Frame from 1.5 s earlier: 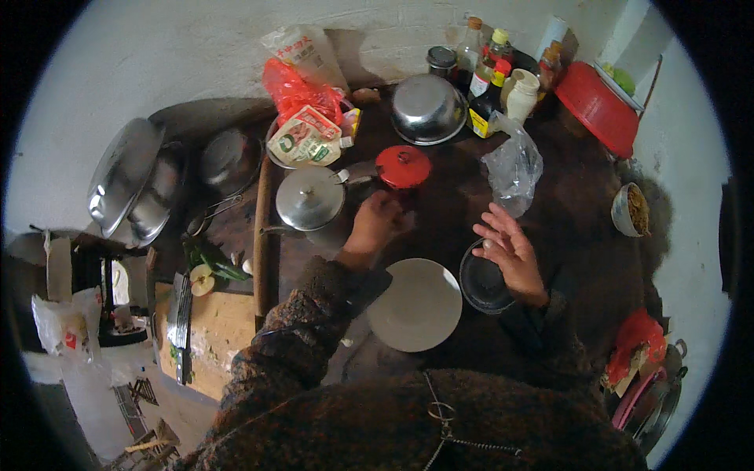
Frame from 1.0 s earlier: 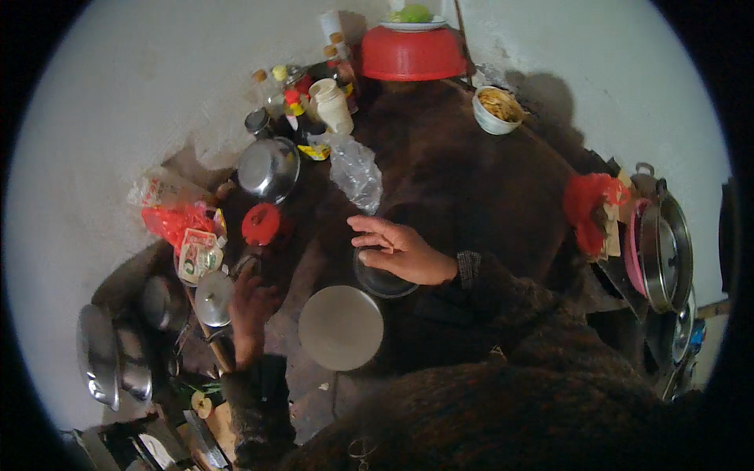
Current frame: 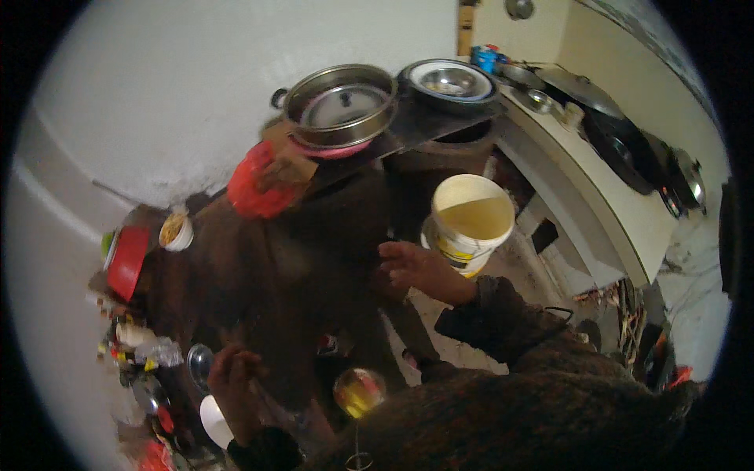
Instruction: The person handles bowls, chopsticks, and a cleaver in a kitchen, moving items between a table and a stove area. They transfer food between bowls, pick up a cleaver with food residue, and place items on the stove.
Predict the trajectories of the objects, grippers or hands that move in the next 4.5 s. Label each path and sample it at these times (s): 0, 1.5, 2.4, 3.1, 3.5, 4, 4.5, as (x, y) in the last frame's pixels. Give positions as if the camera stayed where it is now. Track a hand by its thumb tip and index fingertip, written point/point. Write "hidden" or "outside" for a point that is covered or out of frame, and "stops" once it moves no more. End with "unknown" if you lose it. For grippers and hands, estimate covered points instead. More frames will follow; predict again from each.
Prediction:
left hand: (234, 358)/(235, 348) (578, 149)/(581, 149) (609, 130)/(610, 133) (641, 141)/(642, 145) (618, 187)/(623, 190) (621, 182)/(622, 185) (636, 148)/(638, 150)
right hand: (393, 277)/(383, 251) (666, 226)/(668, 218) (666, 195)/(668, 195) (705, 198)/(707, 195) (649, 178)/(651, 175) (649, 179)/(651, 177) (643, 159)/(642, 156)

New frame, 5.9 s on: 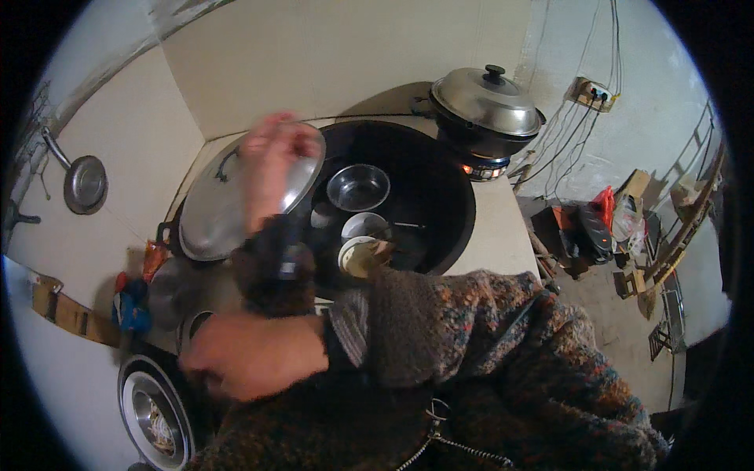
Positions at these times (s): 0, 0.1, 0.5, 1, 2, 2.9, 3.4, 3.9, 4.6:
left hand: (289, 129)/(294, 120) (199, 124)/(201, 110) (234, 107)/(261, 101) (299, 340)/(313, 331) (306, 392)/(308, 388) (304, 302)/(314, 297) (175, 194)/(182, 169) unknown
right hand: (224, 388)/(213, 377) (220, 408)/(207, 399) (201, 459)/(179, 450) (441, 322)/(405, 295) (503, 430)/(498, 426) (545, 348)/(532, 337) unknown

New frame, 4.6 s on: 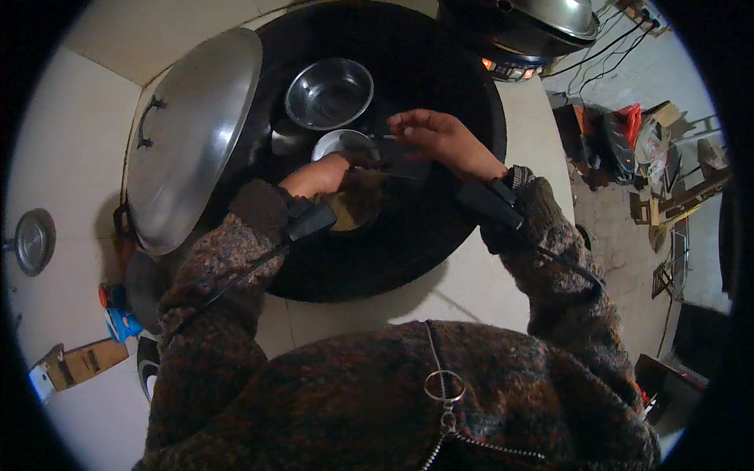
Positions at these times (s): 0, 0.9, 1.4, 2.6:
cream enamel bowl: (348, 203) (343, 183) (358, 156) (373, 156)
left hand: (363, 179)/(367, 169) (357, 209)/(369, 184) (382, 176)/(384, 156) (384, 157)/(397, 149)
right hand: (408, 133)/(394, 123) (408, 125)/(392, 114) (413, 124)/(398, 110) (393, 144)/(390, 133)

